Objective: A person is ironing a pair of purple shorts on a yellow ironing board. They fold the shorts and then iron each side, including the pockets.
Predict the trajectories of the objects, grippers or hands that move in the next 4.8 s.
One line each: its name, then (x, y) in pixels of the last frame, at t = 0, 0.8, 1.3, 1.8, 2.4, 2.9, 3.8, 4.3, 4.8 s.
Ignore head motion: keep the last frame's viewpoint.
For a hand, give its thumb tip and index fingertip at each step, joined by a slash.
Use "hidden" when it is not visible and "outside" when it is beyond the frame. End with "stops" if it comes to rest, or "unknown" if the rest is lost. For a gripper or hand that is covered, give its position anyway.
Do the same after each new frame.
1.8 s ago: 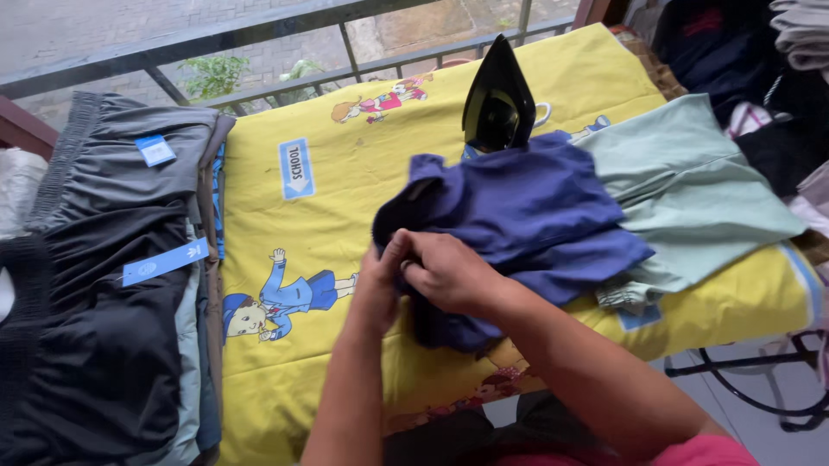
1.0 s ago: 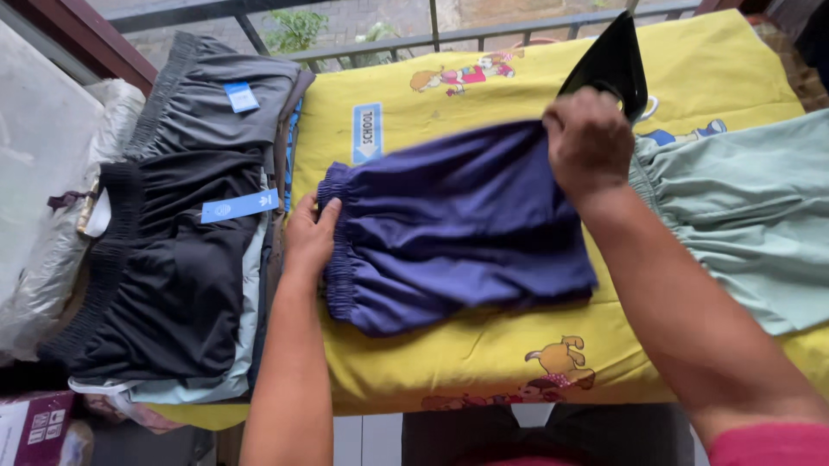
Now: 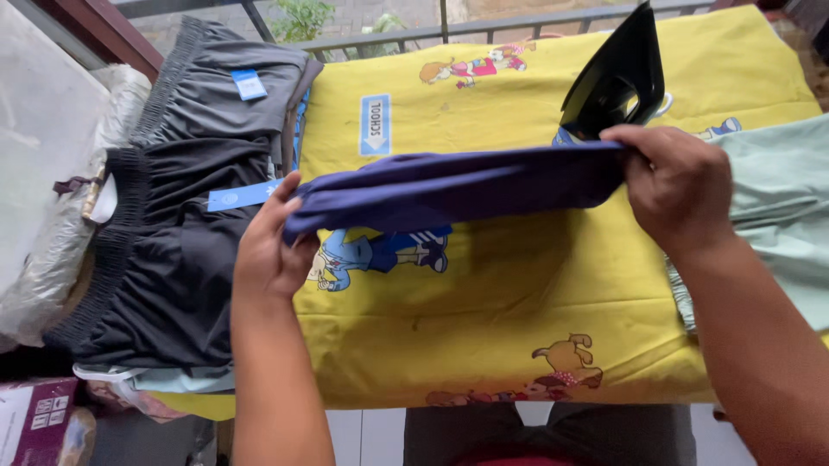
purple shorts: (456, 188) (467, 201) (464, 215) stops
black clothes iron: (617, 80) (617, 80) (617, 80) (617, 80) (617, 80) (554, 130) (565, 221) (503, 233) (444, 247)
left hand: (300, 200)/(296, 175) (339, 279)/(347, 250) (434, 173)/(416, 143) (476, 215)/(439, 146) (479, 208)/(444, 150) (477, 211)/(434, 152) (475, 209)/(435, 153) (435, 285)/(390, 225) (286, 255)/(297, 217)
right hand: (634, 149)/(607, 134) (631, 268)/(586, 251) (476, 174)/(487, 137) (478, 177)/(503, 133) (674, 103)/(708, 105) (553, 103)/(586, 109) (554, 187)/(595, 189) (486, 211)/(518, 202) (429, 233)/(444, 211)

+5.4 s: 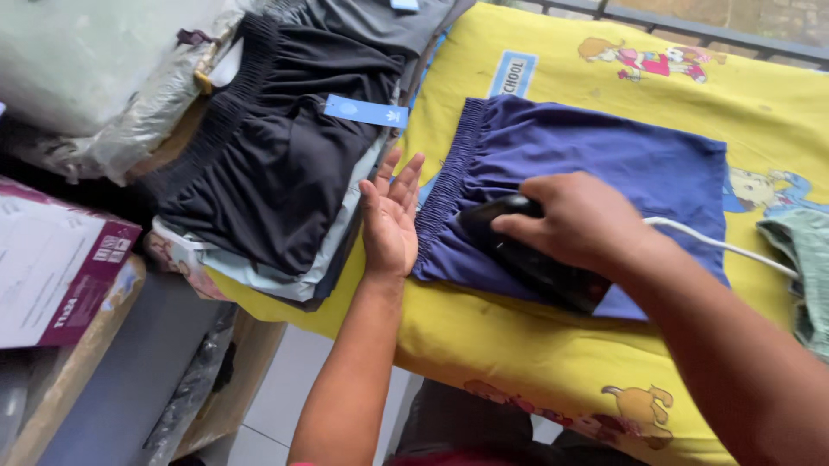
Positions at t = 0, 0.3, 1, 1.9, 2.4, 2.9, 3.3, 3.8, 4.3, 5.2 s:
purple shorts: (570, 194) (570, 194) (570, 194) (570, 194) (570, 194) (570, 194) (570, 194) (583, 216) (562, 212) (579, 209)
black clothes iron: (534, 250) (551, 263) (665, 179) (555, 148) (686, 180) (713, 269) (715, 246) (761, 224) (791, 221) (697, 273)
left hand: (358, 183)/(394, 149) (471, 212)/(475, 172) (565, 228)/(536, 153) (563, 240)/(520, 130) (564, 233)/(525, 146) (567, 231)/(527, 145) (559, 228)/(534, 142) (669, 316)/(669, 309) (526, 164)/(530, 164) (488, 226)/(495, 189)
right hand: (499, 225)/(525, 217) (517, 242)/(544, 235) (651, 146)/(684, 142) (526, 116)/(558, 110) (663, 130)/(701, 148) (703, 221)/(742, 233) (721, 195)/(764, 207) (781, 164)/(813, 187) (814, 164)/(820, 194) (669, 242)/(710, 258)

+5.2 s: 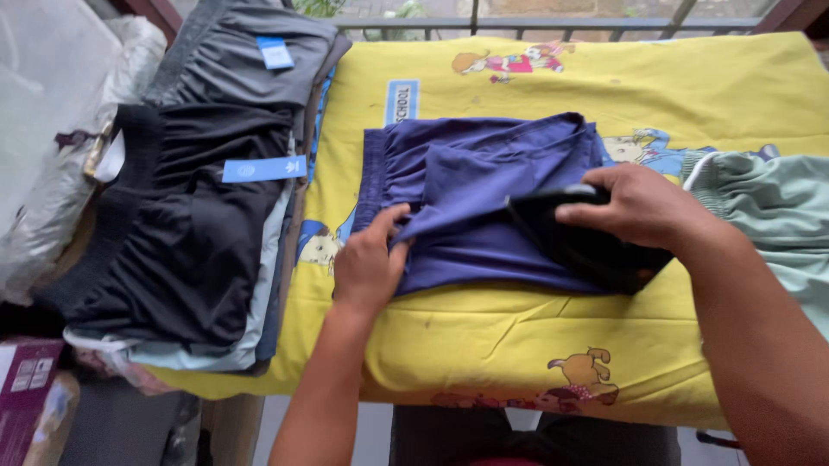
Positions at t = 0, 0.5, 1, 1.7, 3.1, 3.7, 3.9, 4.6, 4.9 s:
purple shorts: (486, 205) (482, 205) (483, 210) (483, 210) (499, 212) (489, 216) (476, 223) (481, 226) (492, 221)
black clothes iron: (589, 236) (543, 247) (503, 264) (559, 264) (562, 172) (526, 175) (499, 154) (492, 158) (594, 135)
left hand: (410, 242)/(407, 207) (337, 283)/(358, 253) (372, 294)/(375, 231) (545, 292)/(527, 229) (539, 247)/(518, 247) (457, 199)/(460, 170) (492, 245)/(497, 222) (456, 192)/(469, 178) (453, 212)/(473, 176)
right hand: (560, 215)/(595, 220) (516, 243)/(518, 219) (478, 273)/(480, 249) (520, 234)/(547, 229) (545, 154)/(557, 147) (502, 164)/(515, 154) (477, 135)/(495, 128) (463, 139)/(484, 130) (576, 106)/(605, 104)

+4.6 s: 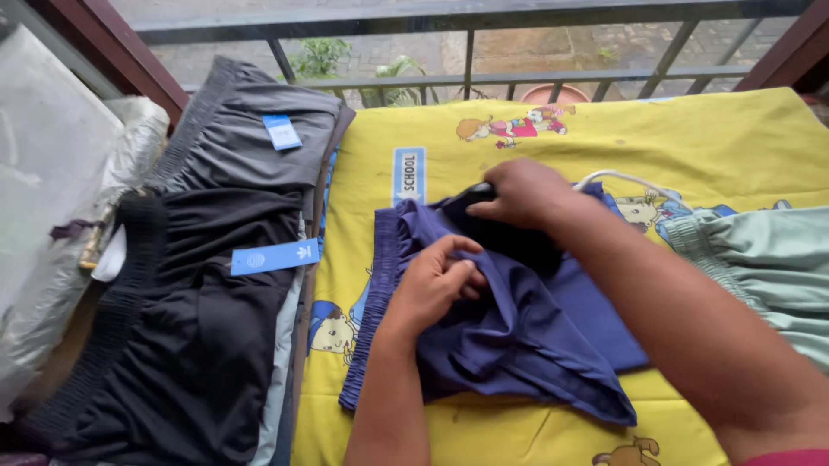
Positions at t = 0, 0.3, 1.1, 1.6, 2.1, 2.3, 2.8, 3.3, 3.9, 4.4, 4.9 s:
purple shorts: (499, 300) (509, 293) (503, 289) (498, 282) (498, 275) (496, 280) (496, 278) (503, 259) (501, 253) (518, 169) (517, 284)
black clothes iron: (503, 227) (604, 198) (665, 130) stops
left hand: (471, 266)/(482, 250) (467, 285)/(485, 247) (492, 270)/(486, 238) (479, 249)/(477, 228) (421, 228)/(418, 197) (417, 232)/(394, 203) (413, 221)/(395, 189) (388, 185)/(389, 175) (394, 187)/(392, 176) (369, 135)/(374, 121) (388, 371)/(403, 351)
right hand: (472, 208)/(491, 196) (581, 170)/(609, 166) (648, 195)/(643, 199) (602, 165)/(597, 138) (523, 320)/(550, 258) (532, 244)/(555, 202) (565, 211)/(554, 178) (607, 190)/(593, 177) (611, 182)/(594, 167) (675, 139)/(655, 109) (649, 347)/(622, 338)

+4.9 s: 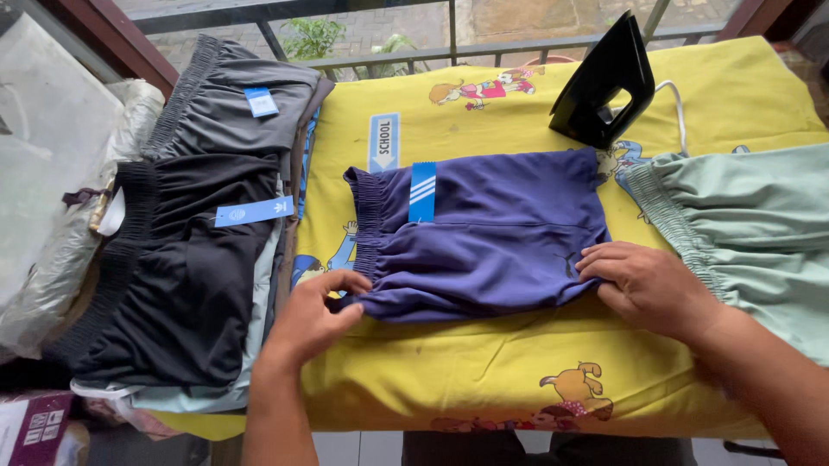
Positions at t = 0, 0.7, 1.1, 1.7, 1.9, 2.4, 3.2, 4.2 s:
purple shorts: (479, 233) (480, 222) (471, 217) (473, 224) stops
black clothes iron: (604, 84) (604, 84) (604, 84) (602, 81) (589, 70) (491, 163) (549, 158) (452, 157)
left hand: (355, 309)/(370, 292) (366, 155)/(353, 143) (442, 203)/(405, 163) (526, 288)/(500, 218) (523, 293)/(498, 214) (462, 235)/(448, 204) (498, 228)/(468, 176) (488, 207)/(412, 160)
right hand: (602, 286)/(579, 280) (560, 139)/(574, 127) (505, 215)/(530, 168) (597, 125)/(637, 104) (607, 70)/(624, 72) (489, 142)/(520, 130) (544, 128)/(582, 120) (454, 153)/(481, 130)

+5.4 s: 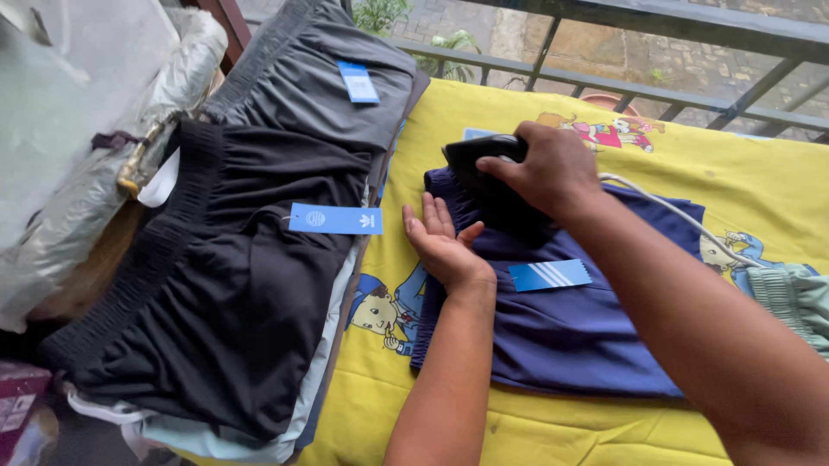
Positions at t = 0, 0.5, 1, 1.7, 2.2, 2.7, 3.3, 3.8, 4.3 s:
black clothes iron: (499, 185) (501, 213) (666, 227) (675, 319) (638, 357) (597, 372) (504, 353) (475, 359) (629, 368)
left hand: (411, 221)/(405, 205) (464, 201)/(452, 168) (545, 232)/(517, 199) (573, 287)/(566, 220) (550, 382)/(505, 280) (506, 378)/(466, 284) (345, 342)/(339, 271) (399, 370)/(359, 275) (504, 355)/(487, 295)
right hand: (484, 167)/(517, 152) (465, 190)/(500, 172) (645, 191)/(684, 194) (663, 277)/(695, 277) (619, 354)/(626, 323) (574, 373)/(590, 348) (482, 340)/(492, 310) (444, 339)/(470, 316) (600, 347)/(630, 333)

